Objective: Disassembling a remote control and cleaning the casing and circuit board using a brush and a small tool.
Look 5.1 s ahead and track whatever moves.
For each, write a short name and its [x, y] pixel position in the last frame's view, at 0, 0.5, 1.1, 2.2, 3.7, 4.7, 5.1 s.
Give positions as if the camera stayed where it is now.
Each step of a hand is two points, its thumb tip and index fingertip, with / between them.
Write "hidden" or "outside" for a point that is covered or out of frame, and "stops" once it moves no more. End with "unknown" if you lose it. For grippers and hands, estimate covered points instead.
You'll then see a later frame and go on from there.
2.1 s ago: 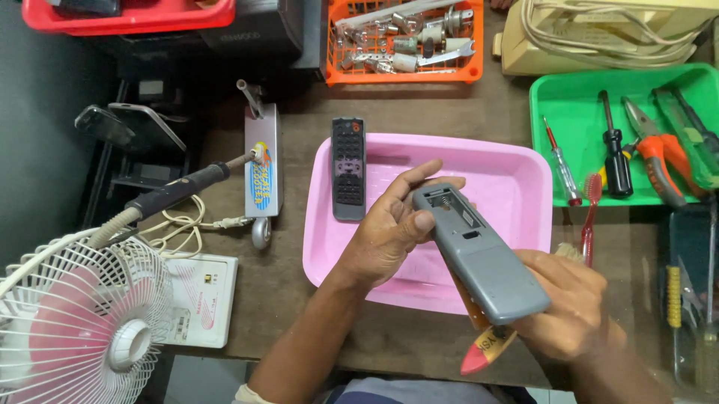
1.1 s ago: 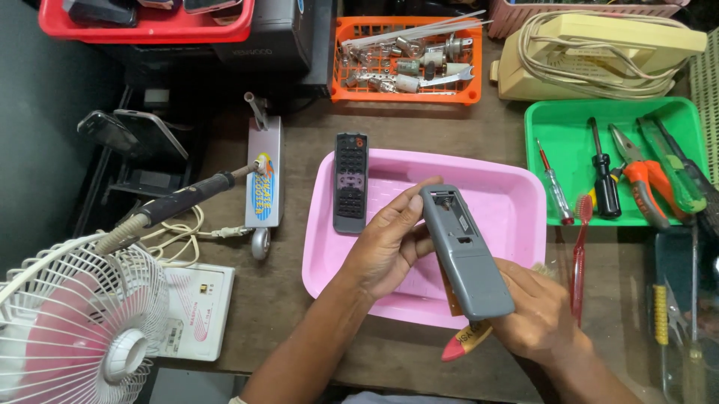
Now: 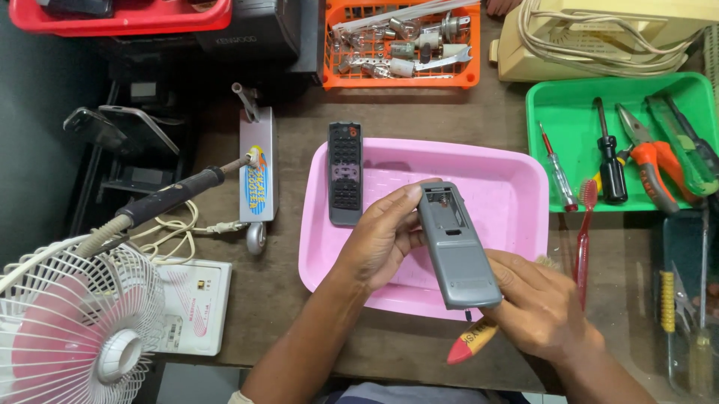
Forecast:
gray remote back casing with circuit board: [458, 245] [466, 244] [451, 240] [444, 251] [431, 257] [443, 263] [443, 262]
wooden paintbrush with red tip: [492, 323] [504, 320] [519, 343] [495, 190] stops
clear and red tester screwdriver: [558, 172] [558, 172] [558, 172] [558, 172] [582, 150] [504, 234] [490, 246]
left hand: [418, 191]/[442, 184] [414, 191]/[442, 181] [405, 186]/[436, 179] [418, 194]/[450, 192] [417, 197]/[454, 215] [424, 203]/[456, 206] [425, 202]/[455, 206]
right hand: [483, 286]/[474, 282] [495, 297]/[493, 291] [461, 309]/[476, 294] [490, 198]/[488, 183] [587, 135]/[582, 127] [472, 229]/[472, 218] [459, 237]/[455, 232]

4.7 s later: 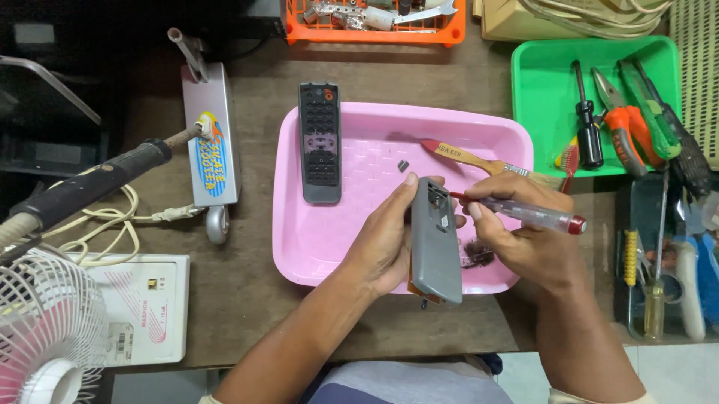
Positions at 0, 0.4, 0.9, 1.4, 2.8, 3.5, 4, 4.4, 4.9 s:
gray remote back casing with circuit board: [436, 241] [434, 240] [435, 241] [426, 247] stops
clear and red tester screwdriver: [517, 211] [507, 226] [501, 235] [507, 227] [522, 231] [505, 239] [517, 234] [508, 238] [514, 230]
right hand: [469, 205]/[470, 192] [459, 214]/[455, 209] [457, 221]/[448, 213] [460, 217]/[446, 211] [480, 226]/[472, 215] [464, 223]/[461, 218] [470, 217]/[469, 212] [461, 220]/[460, 213] [466, 218]/[460, 210]

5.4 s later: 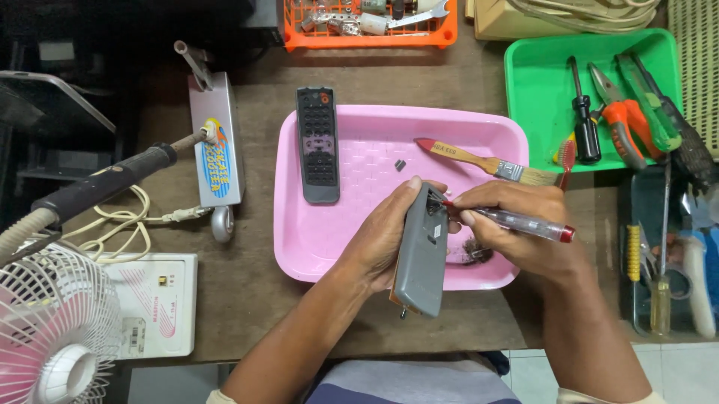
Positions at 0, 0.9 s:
clear and red tester screwdriver: [511, 220] [533, 228]
right hand: [466, 212]/[458, 210] [489, 219]/[479, 218]

